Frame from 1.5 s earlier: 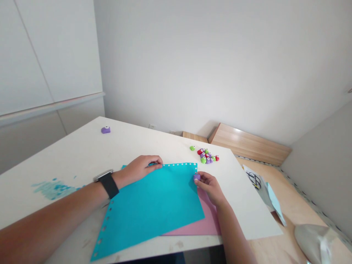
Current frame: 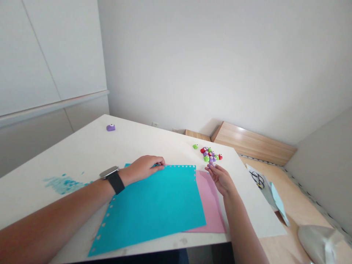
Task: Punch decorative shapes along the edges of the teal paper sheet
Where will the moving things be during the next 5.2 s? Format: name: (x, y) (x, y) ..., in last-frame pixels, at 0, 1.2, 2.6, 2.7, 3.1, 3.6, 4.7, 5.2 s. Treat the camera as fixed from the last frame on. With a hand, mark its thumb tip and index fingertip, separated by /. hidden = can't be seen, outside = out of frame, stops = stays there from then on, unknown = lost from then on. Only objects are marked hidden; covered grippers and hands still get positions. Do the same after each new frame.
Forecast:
teal paper sheet: (154, 205) (157, 202) (158, 182) (157, 182) (157, 184) stops
purple craft punch: (211, 166) (168, 142) stops
green craft punch: (195, 147) (194, 147) (195, 159) (195, 159) (195, 158) (195, 159) stops
left hand: (164, 168)/(165, 168) (164, 171)/(164, 171) (159, 151)/(160, 153) stops
right hand: (210, 166)/(211, 164) (194, 141)/(197, 140) (196, 159)/(195, 158) (197, 159)/(196, 158) (195, 161)/(196, 158) (195, 163)/(196, 159) stops

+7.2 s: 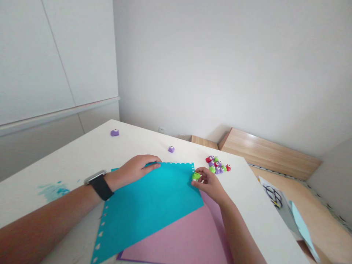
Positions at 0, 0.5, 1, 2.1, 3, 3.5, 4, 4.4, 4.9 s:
teal paper sheet: (151, 202) (150, 203) (150, 204) (149, 207) (148, 206) (149, 205) (149, 206) (146, 210) (144, 225)
green craft punch: (196, 176) (195, 177) (195, 177) (195, 177) (195, 177) (192, 179) (198, 174) (208, 169) (190, 152)
left hand: (161, 166)/(163, 166) (161, 165)/(165, 164) (161, 166)/(164, 165) (161, 166)/(164, 167) (161, 166)/(164, 167) (161, 166)/(164, 167) (161, 166)/(163, 166) (162, 169)/(163, 169) (162, 183)/(163, 184)
right hand: (193, 184)/(195, 174) (193, 183)/(194, 175) (193, 184)/(192, 175) (193, 184)/(192, 176) (193, 185)/(192, 177) (189, 185)/(189, 180) (199, 175)/(197, 167) (207, 170)/(206, 167) (186, 155)/(190, 152)

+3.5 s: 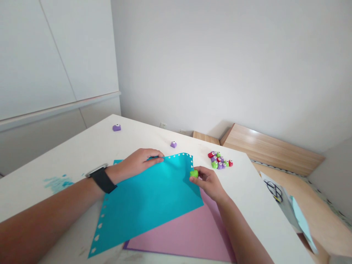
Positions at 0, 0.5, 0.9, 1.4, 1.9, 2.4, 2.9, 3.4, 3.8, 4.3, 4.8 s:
teal paper sheet: (151, 198) (152, 199) (149, 203) (148, 217) (150, 212) (147, 211) (147, 213) (148, 202) (147, 193) (144, 195) (144, 196)
green craft punch: (194, 174) (200, 169) (211, 164) (192, 147) (180, 147) stops
green craft punch: (215, 164) (215, 164) (215, 164) (215, 164) (215, 164) (215, 164) (216, 164) (217, 157) (201, 171) (197, 170) (196, 170)
left hand: (163, 160)/(166, 161) (163, 160)/(165, 161) (164, 163)/(165, 164) (164, 178)/(165, 178) (163, 179)/(164, 177) (163, 179)/(165, 176) (163, 178)/(164, 177) (162, 164)/(162, 166) (157, 155)/(158, 157) stops
right hand: (191, 179)/(191, 174) (201, 169)/(199, 162) (209, 165)/(208, 162) (188, 150)/(191, 147) (181, 150)/(182, 145) (215, 162)/(219, 163) (214, 163)/(216, 161) (217, 157)/(213, 156) (198, 177)/(201, 169) (195, 176)/(197, 169) (195, 175)/(197, 169)

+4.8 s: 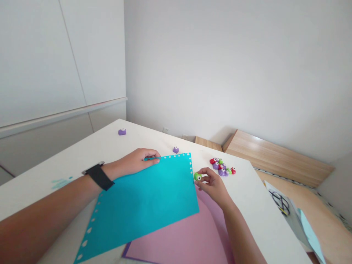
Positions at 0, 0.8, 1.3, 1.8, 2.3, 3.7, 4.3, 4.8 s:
teal paper sheet: (145, 201) (144, 202) (142, 203) (142, 204) (142, 203) (142, 203) (141, 225) (143, 226)
green craft punch: (197, 177) (194, 178) (191, 180) (192, 180) (191, 180) (198, 174) (208, 169) (195, 158)
left hand: (160, 161)/(161, 162) (160, 161)/(161, 163) (160, 161)/(161, 162) (160, 161)/(162, 162) (160, 161)/(161, 162) (159, 161)/(161, 162) (163, 181)/(164, 183) (164, 186)/(165, 187)
right hand: (197, 182)/(199, 175) (192, 185)/(195, 177) (195, 181)/(193, 176) (192, 185)/(191, 177) (191, 186)/(190, 179) (203, 170)/(198, 169) (205, 170)/(207, 170) (194, 153)/(196, 158)

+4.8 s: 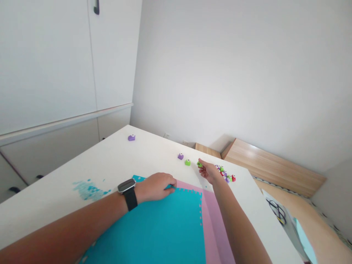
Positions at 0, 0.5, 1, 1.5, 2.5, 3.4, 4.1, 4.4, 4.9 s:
teal paper sheet: (155, 227) (156, 228) (157, 226) (157, 224) (158, 219) (155, 212) stops
green craft punch: (188, 163) (188, 163) (181, 160) (170, 156) (173, 157) stops
green craft punch: (200, 164) (195, 165) (185, 163) (175, 159) (178, 159) stops
purple craft punch: (217, 172) (217, 172) (217, 172) (217, 172) (217, 168) (201, 189) (201, 188) (201, 189) (199, 192)
left hand: (173, 190)/(174, 191) (172, 191)/(173, 191) (172, 191)/(173, 191) (172, 191)/(173, 191) (177, 186)/(176, 186) (172, 172)/(172, 173) stops
right hand: (199, 160)/(200, 164) (195, 168)/(198, 165) (187, 169)/(186, 161) (179, 162)/(179, 156) (214, 169)/(215, 167) (201, 195)/(202, 188) (201, 195)/(202, 189) (201, 195)/(202, 189) (198, 199)/(199, 191)

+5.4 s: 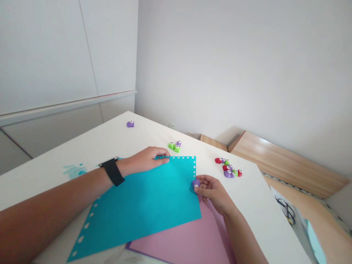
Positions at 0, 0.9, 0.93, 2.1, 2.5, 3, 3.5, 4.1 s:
teal paper sheet: (146, 203) (147, 200) (147, 200) (148, 198) (148, 196) (148, 195) (146, 197) (143, 226)
purple craft punch: (196, 184) (196, 182) (196, 182) (197, 181) (196, 180) (195, 180) (211, 171) (203, 158)
left hand: (170, 160)/(170, 161) (170, 158)/(171, 158) (170, 158)/(171, 158) (170, 157)/(171, 157) (170, 156)/(171, 156) (170, 155)/(172, 155) (169, 157)/(170, 158) (173, 191)/(174, 191)
right hand: (196, 189)/(196, 181) (197, 188)/(195, 181) (196, 188)/(195, 182) (196, 186)/(194, 180) (194, 185)/(193, 180) (194, 183)/(193, 179) (215, 169)/(211, 167) (200, 159)/(202, 159)

